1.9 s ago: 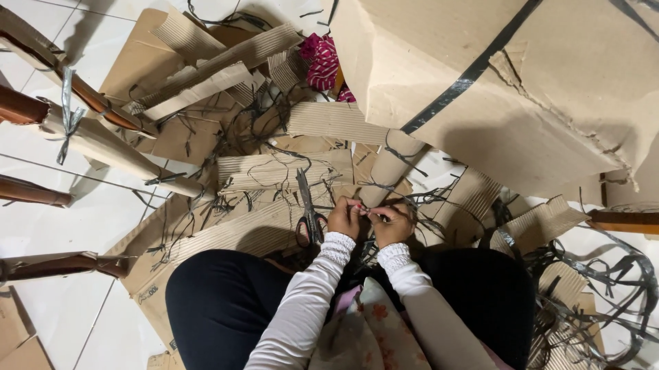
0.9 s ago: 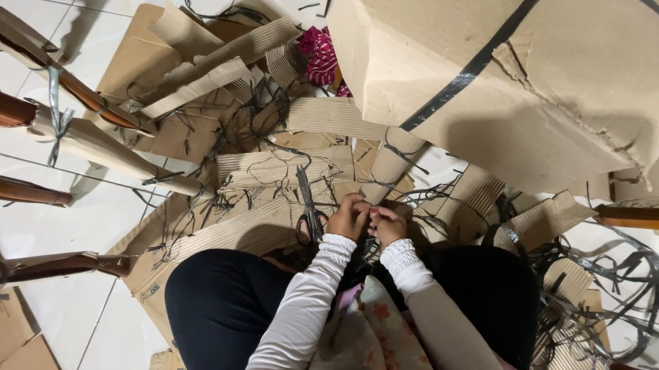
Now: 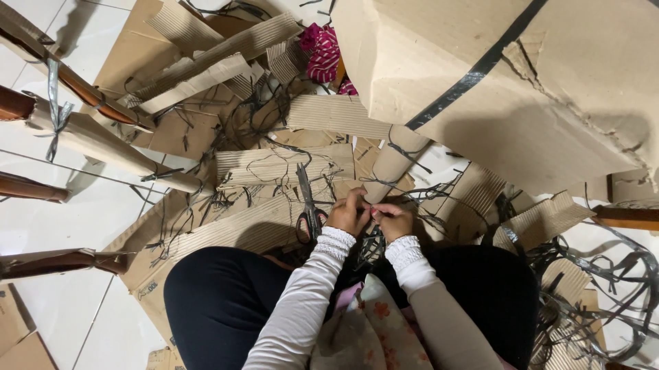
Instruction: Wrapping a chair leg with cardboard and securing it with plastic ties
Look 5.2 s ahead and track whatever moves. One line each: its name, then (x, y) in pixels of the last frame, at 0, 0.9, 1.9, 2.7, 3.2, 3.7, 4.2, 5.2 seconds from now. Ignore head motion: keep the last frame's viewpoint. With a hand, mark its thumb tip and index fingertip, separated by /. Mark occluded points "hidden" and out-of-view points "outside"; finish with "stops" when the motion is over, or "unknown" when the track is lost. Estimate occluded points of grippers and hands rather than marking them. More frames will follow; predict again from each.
black plastic tie: (369, 209) (368, 209) (376, 211) (368, 215) (349, 254) (351, 247) (348, 213) (333, 195)
left hand: (368, 212)/(363, 192) (363, 209)/(357, 198) (372, 213)/(367, 209) (345, 211)/(347, 207) (336, 273)/(332, 257) (340, 275)/(338, 268) (346, 209)/(340, 215) (266, 177)/(275, 176)
right hand: (374, 214)/(375, 207) (379, 216)/(379, 210) (379, 214)/(378, 209) (385, 222)/(387, 219) (358, 246)/(357, 244) (357, 219)/(347, 203) (351, 225)/(352, 217) (411, 210)/(404, 223)

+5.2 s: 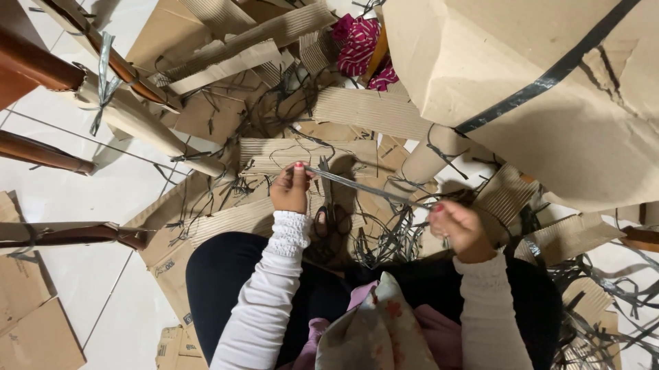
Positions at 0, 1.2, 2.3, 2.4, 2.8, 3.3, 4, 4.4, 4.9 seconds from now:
corrugated cardboard strip: (252, 216) (252, 216) (278, 209) (290, 210) (349, 203) (373, 216) (363, 183) (391, 176) (333, 200)
black plastic tie: (362, 187) (386, 209) (357, 181) (362, 184) (417, 197) (406, 226) (374, 224) (385, 215) (392, 233)
black-handled scissors: (329, 203) (329, 203) (334, 195) (344, 193) (327, 184) stops
left hand: (297, 165)/(305, 165) (373, 224)/(363, 220) (353, 212)/(348, 207) (365, 238)/(352, 198) (337, 229)/(324, 203) (335, 214)/(342, 198) (322, 191)/(338, 199) (330, 200)/(302, 168) (368, 215)/(340, 190)
right hand: (441, 208)/(432, 220) (390, 226)/(398, 216) (360, 199)/(365, 186) (363, 202)/(366, 186) (404, 210)/(417, 193) (422, 220)/(436, 189) (373, 227)/(382, 207) (409, 211)/(407, 200) (384, 242)/(387, 231)

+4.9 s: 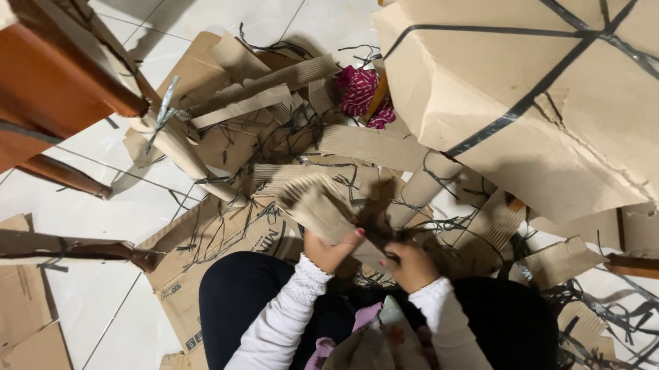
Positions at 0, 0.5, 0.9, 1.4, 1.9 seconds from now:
corrugated cardboard strip: (335, 221) (382, 225) (371, 250) (379, 265) (381, 264)
black plastic tie: (389, 255) hidden hidden hidden (401, 209)
left hand: (367, 234)/(342, 211) (368, 246)/(376, 203) (352, 239)/(332, 202) (386, 241)/(383, 212) (361, 227)/(363, 200)
right hand: (382, 263)/(385, 253) (370, 267)/(389, 230) (415, 239)/(410, 237) (391, 213)/(415, 196) (380, 211)/(407, 200)

